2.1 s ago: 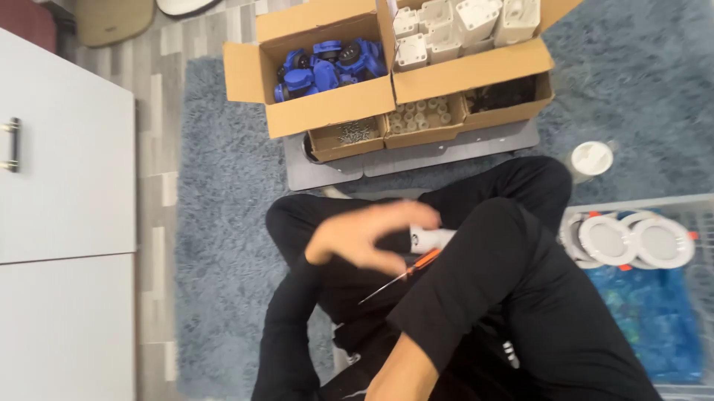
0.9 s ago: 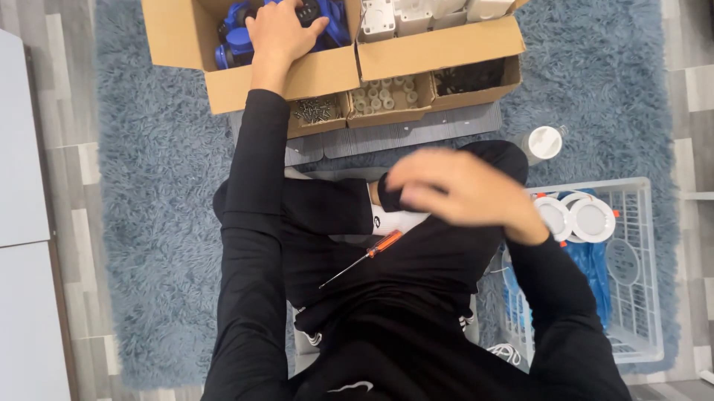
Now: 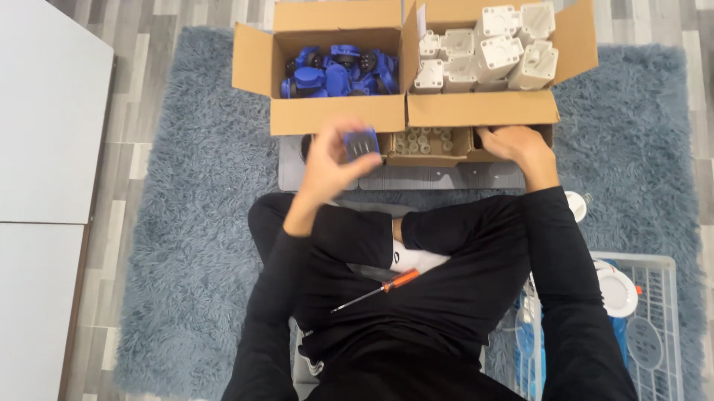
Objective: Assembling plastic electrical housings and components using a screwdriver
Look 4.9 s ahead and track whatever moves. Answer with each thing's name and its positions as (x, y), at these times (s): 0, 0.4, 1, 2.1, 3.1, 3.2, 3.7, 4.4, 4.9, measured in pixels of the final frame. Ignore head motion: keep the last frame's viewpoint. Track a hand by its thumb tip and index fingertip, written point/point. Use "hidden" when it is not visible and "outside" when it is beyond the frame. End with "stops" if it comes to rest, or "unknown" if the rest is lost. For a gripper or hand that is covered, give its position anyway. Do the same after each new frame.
blue socket with black terminal core: (359, 145) (380, 184) (391, 186) (399, 183) stops
thin black gasket: hidden hidden hidden (476, 172) (423, 191) (425, 190) (406, 196) (403, 183) (404, 182)
left hand: (382, 159)/(364, 125) (395, 203)/(390, 169) (403, 208)/(396, 169) (404, 198)/(401, 168) (410, 196)/(413, 186) (408, 196)/(412, 188) (399, 199)/(402, 191) (394, 184)/(396, 184) (395, 187)/(398, 185)
right hand: (473, 124)/(490, 138) (473, 127)/(496, 138) (494, 143)/(491, 137) (489, 174)/(494, 167) (435, 196)/(438, 185) (428, 196)/(432, 181) (415, 198)/(412, 193) (412, 185)/(410, 183) (414, 185)/(412, 183)

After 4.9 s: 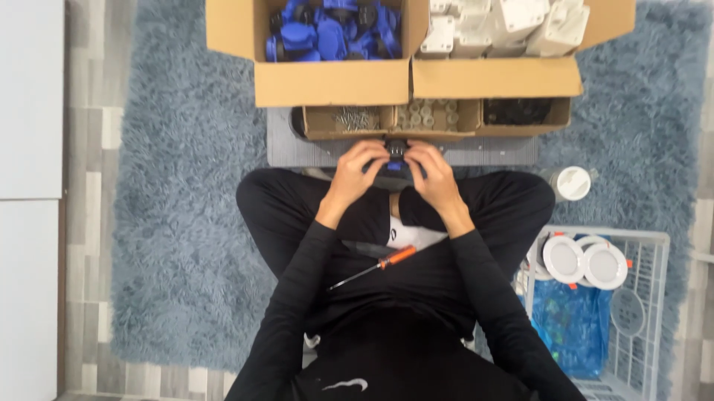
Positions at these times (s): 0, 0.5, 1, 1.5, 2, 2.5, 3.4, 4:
blue socket with black terminal core: (396, 153) (396, 153) (396, 153) (396, 156) (396, 153) (392, 155) (375, 174) (360, 173)
white plastic housing: (519, 18) (519, 18) (519, 18) (519, 18) hidden hidden (540, 9) (407, 190)
left hand: (386, 157)/(389, 156) (388, 158)/(391, 158) (390, 163)/(389, 165) (405, 175)/(390, 145) (406, 172)/(387, 139) (397, 178)/(383, 143) (384, 188)/(369, 152) (375, 190)/(358, 151)
right hand: (407, 156)/(405, 154) (408, 158)/(407, 158) (409, 162)/(407, 161) (410, 164)/(407, 164) (408, 164)/(406, 161) (440, 126)/(438, 120) (510, 19)/outside (404, 200)/(412, 161)

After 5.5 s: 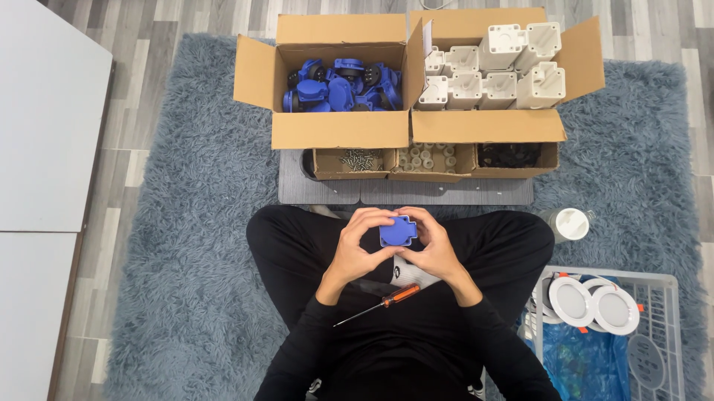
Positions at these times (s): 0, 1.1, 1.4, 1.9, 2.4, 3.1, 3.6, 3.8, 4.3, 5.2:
blue socket with black terminal core: (397, 231) (394, 232) (389, 234) (388, 234) (377, 232) (365, 234) (362, 233) (358, 231) (356, 228) (366, 234)
white plastic housing: (397, 236) (393, 218) (388, 217) (387, 220) (384, 215) (376, 221) stops
left hand: (403, 247)/(396, 222) (399, 238)/(391, 208) (400, 240)/(388, 207) (402, 242)/(389, 210) (393, 237)/(382, 205) (382, 237)/(376, 207) (375, 229)/(374, 208) (371, 225)/(370, 206) (369, 221)/(361, 209) (384, 231)/(373, 210)
right hand: (392, 250)/(400, 213) (390, 248)/(399, 213) (388, 252)/(394, 212) (398, 244)/(396, 214) (411, 211)/(407, 181) (414, 149)/(430, 157) (409, 146)/(425, 152) (412, 154)/(422, 150) (400, 229)/(396, 219) (393, 230)/(392, 224)

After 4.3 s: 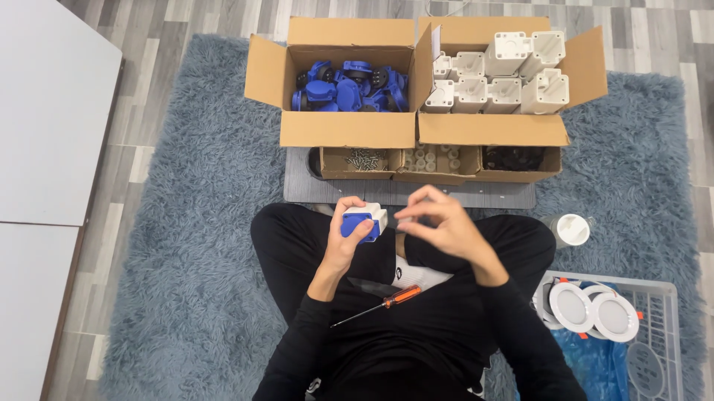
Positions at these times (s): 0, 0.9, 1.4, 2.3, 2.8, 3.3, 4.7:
blue socket with black terminal core: (358, 227) (368, 233) (381, 239) (382, 198) (395, 195) (394, 197) (400, 193)
white plastic housing: (373, 216) (376, 217) (380, 220) (374, 207) (386, 204) (386, 206) (395, 204)
orange-handled screwdriver: (386, 303) (386, 303) (386, 303) (376, 310) (384, 307) (398, 292) (425, 153)
left hand: (371, 220)/(363, 208) (387, 230)/(375, 210) (403, 241)/(382, 214) (396, 214)/(379, 181) (406, 211)/(391, 181) (408, 210)/(389, 182) (390, 198)/(371, 171)
right hand: (402, 228)/(398, 218) (395, 230)/(394, 223) (398, 216)/(393, 218) (379, 315)/(382, 311) (393, 312)/(387, 303) (410, 299)/(405, 287) (434, 162)/(447, 151)

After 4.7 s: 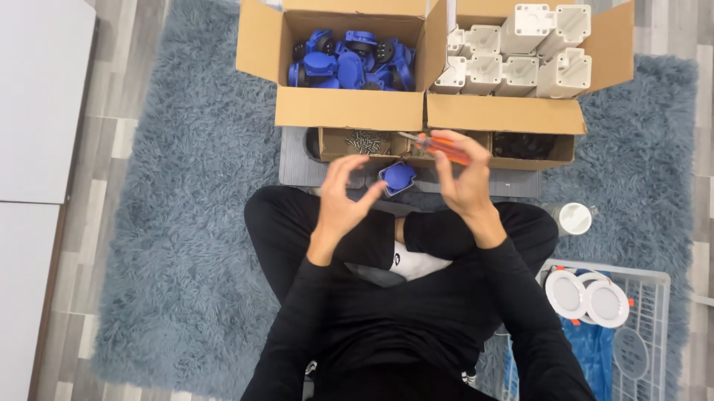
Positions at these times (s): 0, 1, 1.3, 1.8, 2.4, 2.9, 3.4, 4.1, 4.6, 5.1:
orange-handled screwdriver: (430, 143) (464, 161) (466, 160) (467, 153) (489, 154) (454, 159) (438, 169) (430, 187) (430, 185) (432, 179)
small metal screw: hidden (367, 149) (361, 152) (363, 156) (411, 178) hidden hidden hidden hidden hidden
left hand: (387, 185)/(368, 156) (367, 153)/(370, 143) (362, 155)/(364, 144) (363, 159)/(366, 150) (398, 198)/(389, 165) (401, 200)/(399, 176) (403, 196)/(400, 181) stops
right hand: (436, 150)/(452, 139) (512, 155)/(524, 147) (519, 153)/(531, 144) (518, 146)/(534, 131) (511, 145)/(567, 105) (459, 158)/(486, 119) (438, 163)/(441, 122) (432, 177)/(418, 142) (428, 175)/(415, 139) (420, 171)/(418, 141)

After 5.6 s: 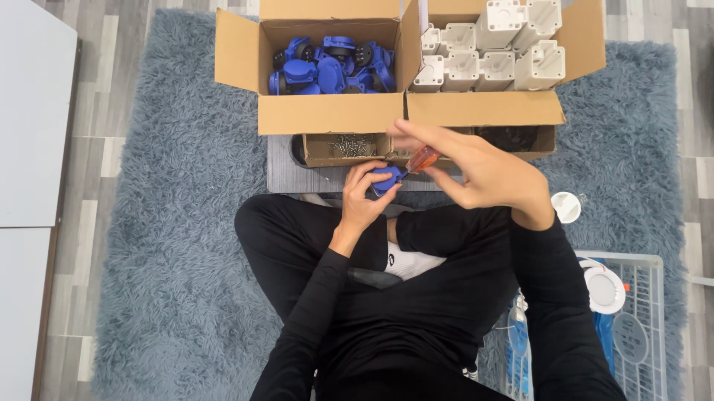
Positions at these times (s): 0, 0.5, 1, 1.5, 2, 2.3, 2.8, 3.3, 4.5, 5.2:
orange-handled screwdriver: (414, 166) (423, 158) (413, 163) (415, 160) (415, 154) (414, 160) (417, 155) (413, 170) (420, 169) (431, 150)
right hand: (428, 167)/(397, 121) (396, 153)/(399, 121) (418, 168)/(394, 124) (405, 162)/(397, 114) (402, 158)/(397, 126) (412, 159)/(398, 113) (405, 156)/(399, 125) (426, 171)/(396, 131) (428, 172)/(406, 127) (433, 143)/(447, 101)

